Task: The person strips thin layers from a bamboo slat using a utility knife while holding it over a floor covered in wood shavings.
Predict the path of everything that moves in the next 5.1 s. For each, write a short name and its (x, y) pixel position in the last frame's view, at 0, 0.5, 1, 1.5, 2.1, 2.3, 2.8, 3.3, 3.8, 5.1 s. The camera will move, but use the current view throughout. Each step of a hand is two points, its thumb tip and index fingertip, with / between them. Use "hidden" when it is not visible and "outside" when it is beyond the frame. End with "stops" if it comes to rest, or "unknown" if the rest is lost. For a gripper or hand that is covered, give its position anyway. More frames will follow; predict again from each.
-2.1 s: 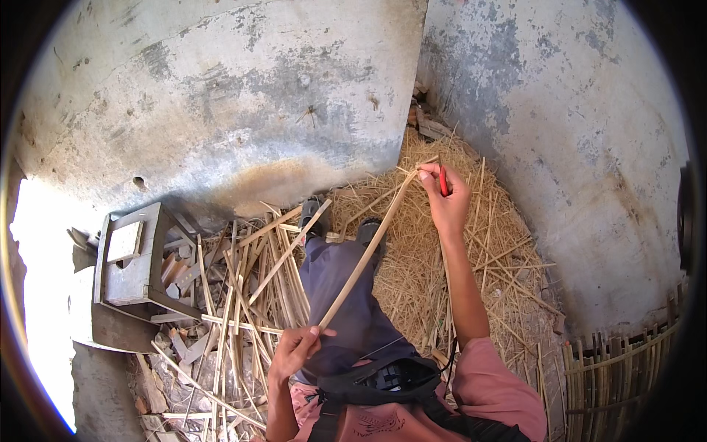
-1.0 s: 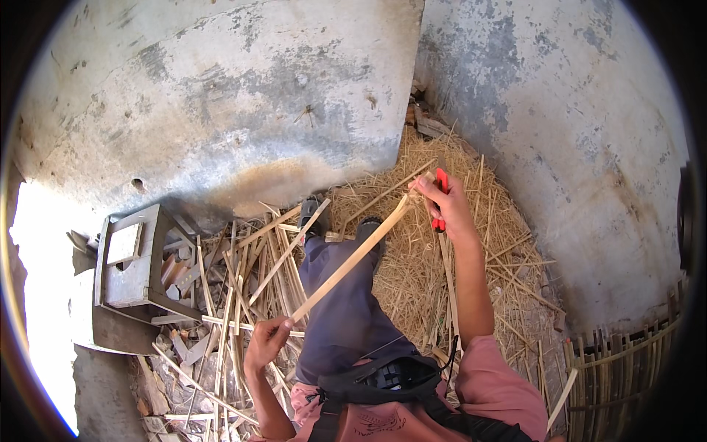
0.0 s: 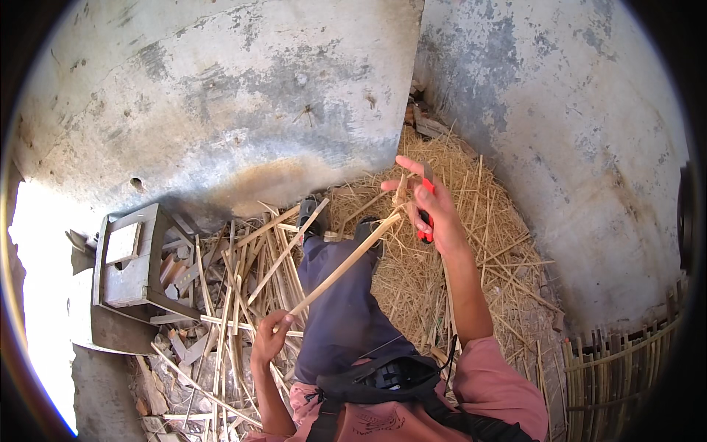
long bamboo slat: (346, 266) (351, 275) (363, 274) (360, 256) (362, 251) (362, 251) (363, 244) (365, 245) (360, 242) (362, 251)
red utility knife: (426, 208) (429, 207) (426, 212) (431, 206) (391, 244) (383, 251) (379, 255) (377, 261) (373, 256) (403, 226)
left hand: (291, 316)/(295, 321) (297, 321)/(288, 306) (342, 317)/(341, 288) (341, 294)/(340, 282) (351, 288)/(342, 284) (349, 284)/(351, 285) (349, 284)/(355, 293) (350, 286)/(352, 294) (348, 287)/(348, 286) (342, 296)/(346, 298)
right hand: (415, 183)/(400, 161) (407, 206)/(392, 178) (404, 207)/(387, 177) (428, 213)/(427, 196) (381, 257)/(385, 241) (375, 264)/(375, 242) (371, 264)/(370, 243) (371, 271)/(372, 254) (365, 265)/(369, 250) (404, 217)/(388, 238)

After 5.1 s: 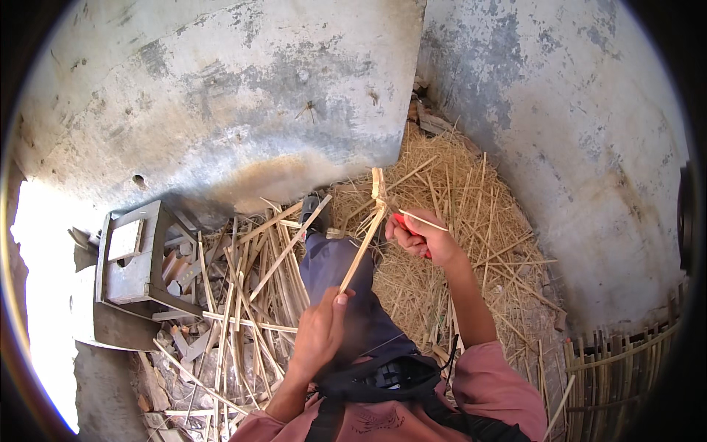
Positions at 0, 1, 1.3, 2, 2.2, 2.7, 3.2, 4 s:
red utility knife: (404, 224) (427, 217) (426, 212) (431, 211) (431, 208) (450, 199) (409, 232) (402, 234)
left hand: (342, 295)/(346, 297) (341, 288)/(346, 289) (344, 291)/(348, 292) (341, 297)/(360, 303) (344, 299)/(364, 305) (338, 296)/(357, 300) (348, 291)/(345, 277) (340, 293)/(338, 286)
right hand: (405, 215)/(389, 236) (396, 215)/(402, 184) (394, 211)/(393, 197) (404, 207)/(398, 202) (410, 209)/(403, 202) (416, 201)/(417, 185) (384, 238)/(395, 227) (385, 241)/(392, 226)

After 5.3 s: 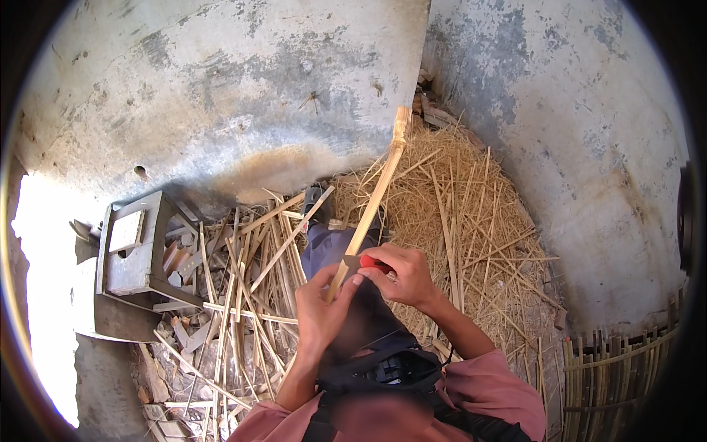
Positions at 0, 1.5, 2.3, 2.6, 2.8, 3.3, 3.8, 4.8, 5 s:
long bamboo slat: (366, 221) (363, 238) (364, 241) (364, 249) stops
red utility knife: (369, 262) (408, 208) (408, 212) (402, 211) (404, 210) (423, 217) (430, 200) (431, 204) (442, 201)
left hand: (355, 278)/(347, 268) (339, 300)/(338, 297) (339, 301)/(343, 296) (341, 305)/(346, 301) (341, 306)/(348, 303) (341, 306)/(345, 303) (339, 307)/(341, 303) stops
right hand: (362, 270)/(364, 256) (396, 211)/(402, 204) (401, 216)/(396, 214) (395, 218)/(398, 206) (397, 214)/(401, 203) (423, 209)/(406, 217) (402, 206)/(409, 180) (409, 211)/(411, 181) (415, 211)/(415, 181)

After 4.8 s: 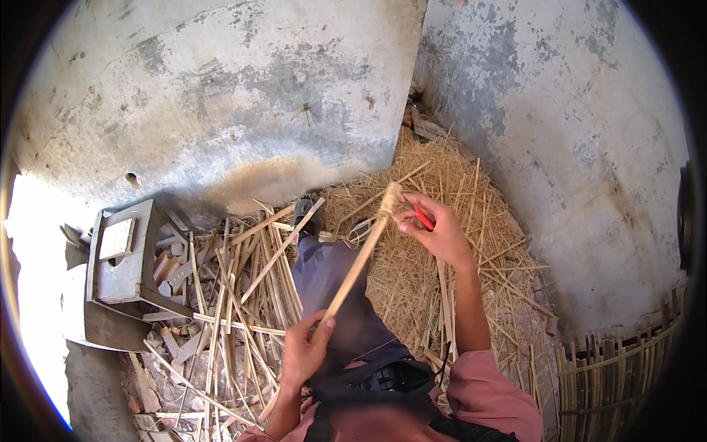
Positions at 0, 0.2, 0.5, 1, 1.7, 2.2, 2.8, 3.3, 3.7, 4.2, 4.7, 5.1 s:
long bamboo slat: (360, 261) (356, 260) (364, 258) (359, 253) (364, 234) (362, 236) (359, 236) (356, 235) (353, 239) (358, 259) (358, 260) (350, 252)
red utility knife: (422, 217) (432, 214) (425, 218) (432, 216) (370, 270) (368, 273) (368, 272) (374, 263) (374, 260) (402, 218) (400, 223) (396, 240)
left hand: (331, 321)/(332, 315) (327, 319)/(331, 314) (331, 321)/(333, 316) (329, 312)/(327, 306) (334, 293)/(338, 289) (335, 289)/(335, 290) (331, 290)/(330, 293) (327, 292)/(326, 297) (324, 297)/(322, 302) (326, 311)/(324, 315) (325, 315)/(324, 317) (323, 307)/(323, 308)
right hand: (401, 224)/(402, 195) (407, 224)/(406, 195) (399, 224)/(401, 197) (412, 222)/(421, 203) (358, 280)/(369, 264) (357, 278)/(365, 271) (356, 275)/(363, 269) (357, 267)/(365, 261) (357, 262)/(365, 256) (387, 223)/(395, 221) (399, 216)/(398, 219) (386, 227)/(377, 230)

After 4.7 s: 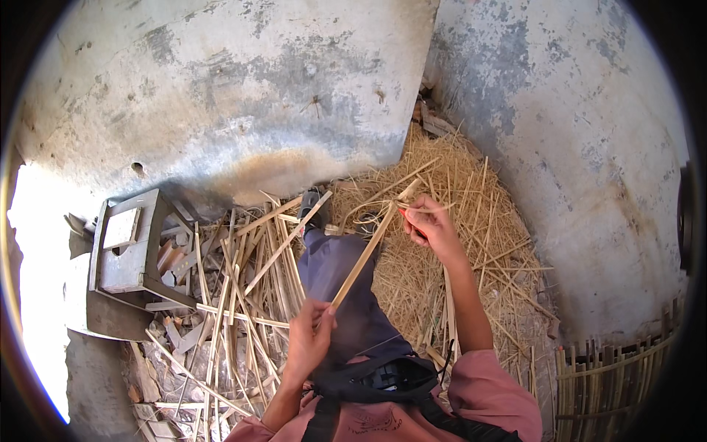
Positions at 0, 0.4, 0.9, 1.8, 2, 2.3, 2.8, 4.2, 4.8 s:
long bamboo slat: (366, 254) (358, 246) (373, 231) (377, 227) (376, 225) (372, 222) (364, 246) (353, 231) (375, 243)
red utility knife: (409, 219) (404, 236) (377, 262) (378, 268) (377, 268) (374, 266) (398, 234) (389, 257) (404, 228)
left hand: (330, 309)/(329, 311) (328, 301)/(329, 302) (338, 296)/(332, 292) (347, 298)/(344, 283) (346, 297)/(345, 283) (344, 295)/(344, 283) (341, 304)/(340, 294) (323, 298)/(335, 300) (336, 303)/(349, 305)
right hand: (408, 212)/(407, 215) (395, 222)/(386, 225) (365, 275)/(370, 259) (366, 283)/(366, 261) (366, 281)/(365, 260) (365, 275)/(364, 256) (383, 241)/(388, 227) (373, 268)/(375, 257) (384, 230)/(373, 215)

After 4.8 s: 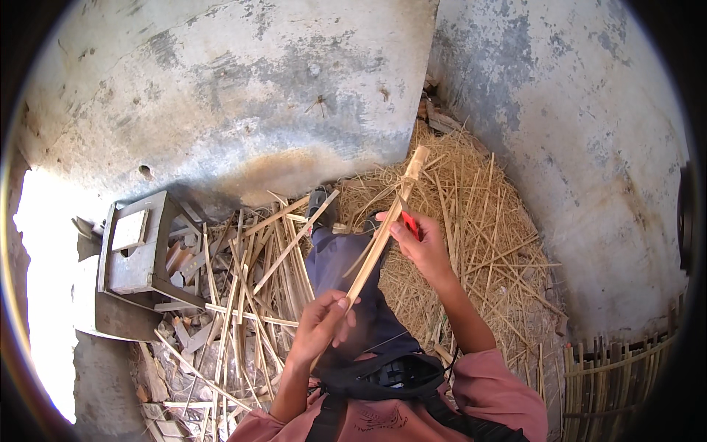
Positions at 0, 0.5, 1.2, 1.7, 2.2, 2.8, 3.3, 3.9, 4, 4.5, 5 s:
long bamboo slat: (381, 240) (381, 239) (373, 243) (376, 257) (383, 258) (383, 265) (377, 259) (376, 256) (375, 256) (370, 251) (362, 248)
red utility knife: (410, 224) (417, 224) (449, 207) (426, 214) (438, 204) (446, 203) (454, 207) (427, 211) (425, 212) (420, 209) (417, 215)
left hand: (343, 300)/(356, 302) (343, 303)/(356, 307) (341, 302)/(343, 294) (343, 306)/(341, 298) (347, 309)/(342, 303) (347, 319)/(343, 308) (346, 313)/(342, 304) (338, 313)/(341, 306) (336, 312)/(340, 305) (338, 306)/(345, 302) (327, 302)/(333, 303)
right hand: (389, 226)/(379, 212) (403, 217)/(387, 198) (417, 207)/(422, 183) (417, 213)/(416, 194) (419, 207)/(425, 203) (426, 200)/(433, 207) (430, 203)/(420, 190) (448, 215)/(397, 190) (444, 225)/(395, 189) (404, 226)/(389, 183) (439, 193)/(371, 194)

